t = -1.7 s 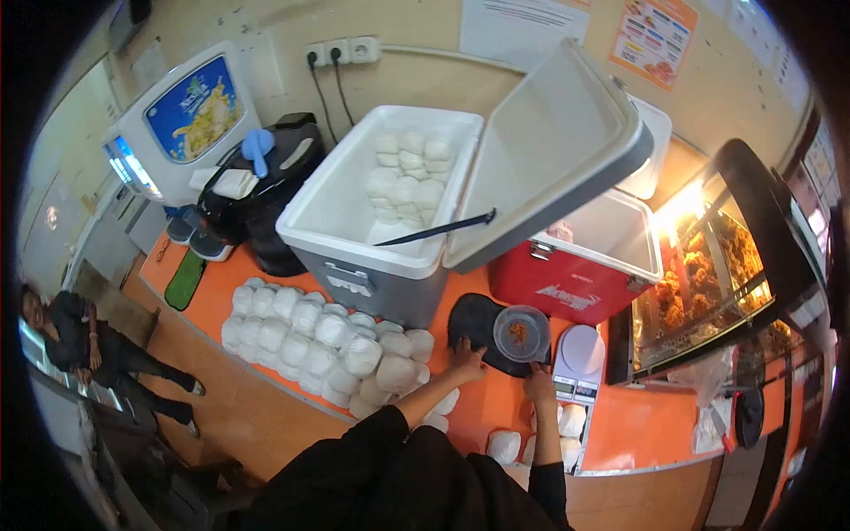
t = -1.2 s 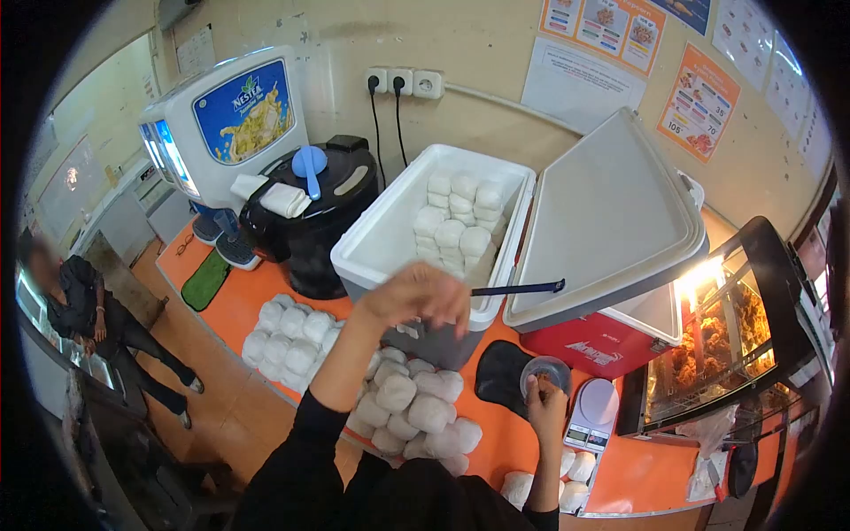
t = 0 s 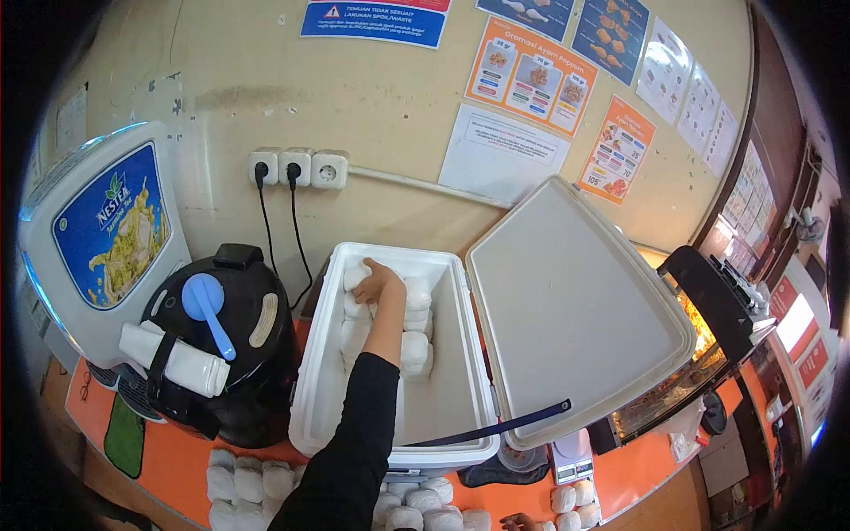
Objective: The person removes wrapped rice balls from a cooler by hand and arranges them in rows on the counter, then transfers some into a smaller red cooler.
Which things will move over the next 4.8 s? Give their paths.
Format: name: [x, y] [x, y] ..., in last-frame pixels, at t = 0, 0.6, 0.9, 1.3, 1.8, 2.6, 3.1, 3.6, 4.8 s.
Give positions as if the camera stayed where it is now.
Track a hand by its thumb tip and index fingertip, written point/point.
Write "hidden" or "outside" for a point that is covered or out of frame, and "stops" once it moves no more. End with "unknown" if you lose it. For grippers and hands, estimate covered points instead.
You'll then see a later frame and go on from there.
white wrapped rice ball: [356, 276] [349, 271] [428, 216] [559, 475] hidden hidden hidden [525, 498] [542, 506]
white wrapped rice ball: hidden hidden hidden hidden hidden [376, 296] outside outside [514, 518]
left hand: [367, 259]/[349, 295] [353, 250]/[356, 275] [419, 210]/[419, 213] [565, 493]/[577, 452] [393, 276]/[355, 273] [374, 282]/[376, 275] outside/[455, 529] outside/[526, 527] [523, 517]/[499, 511]
right hand: [509, 524]/[507, 523] [543, 506]/[539, 505] [567, 493]/[556, 483] [598, 456]/[568, 428] [566, 476]/[557, 440] [467, 475]/[476, 442] [510, 504]/[524, 478] [528, 513]/[517, 497] outside/[532, 512]

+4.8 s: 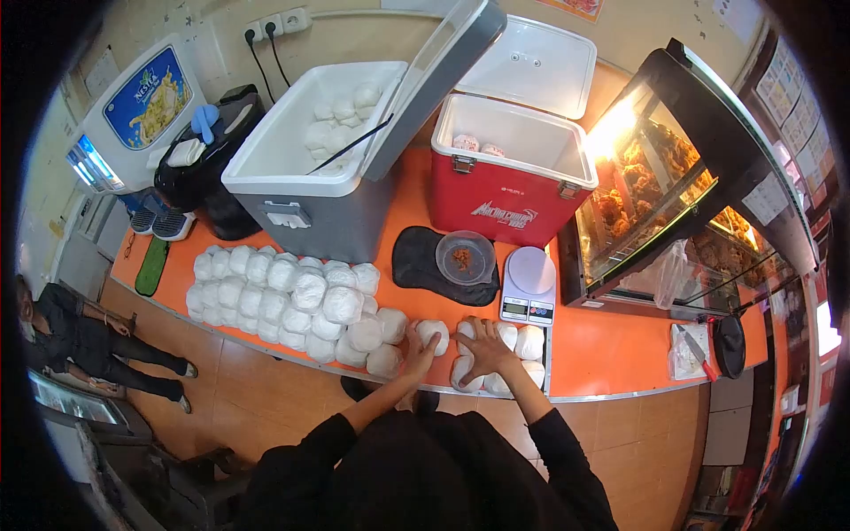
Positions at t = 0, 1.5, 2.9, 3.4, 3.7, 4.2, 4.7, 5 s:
white wrapped rice ball: [467, 333] [444, 324] [444, 324] [444, 324] [444, 324] [444, 324] [444, 324] hidden
white wrapped rice ball: [432, 336] [390, 325] stops
white wrapped rice ball: hidden hidden [357, 43] [337, 226] [400, 327] [374, 356] [396, 315] [406, 317]
white wrapped rice ball: hidden hidden [346, 31] [372, 217] [436, 320] [435, 367] stops
left hand: [437, 335]/[419, 322] [343, 80]/[340, 93] [328, 23]/[352, 27] [356, 225]/[340, 184] [406, 324]/[394, 308] [381, 351]/[359, 342] [410, 324]/[390, 312] [411, 321]/[397, 305]
right hand: [466, 386]/[453, 335] [430, 294]/[436, 284] [480, 314]/[488, 300] [371, 313]/[374, 214] [426, 350]/[423, 301] [430, 386]/[427, 350] [427, 378]/[427, 348] [427, 333]/[428, 309]

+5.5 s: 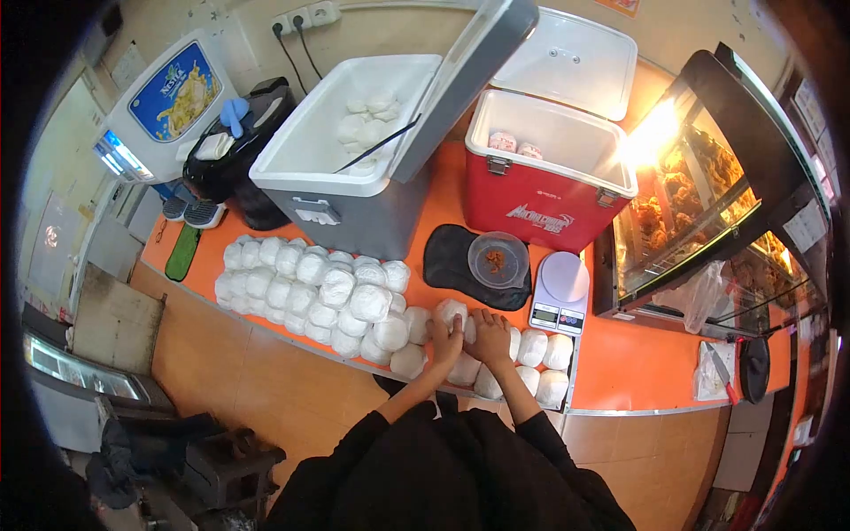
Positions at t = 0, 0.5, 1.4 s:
left hand: [458, 318]/[444, 303] [457, 339]/[448, 308] [352, 99]/[345, 98]
right hand: [461, 339]/[475, 314] [460, 344]/[472, 316] [482, 322]/[491, 316]

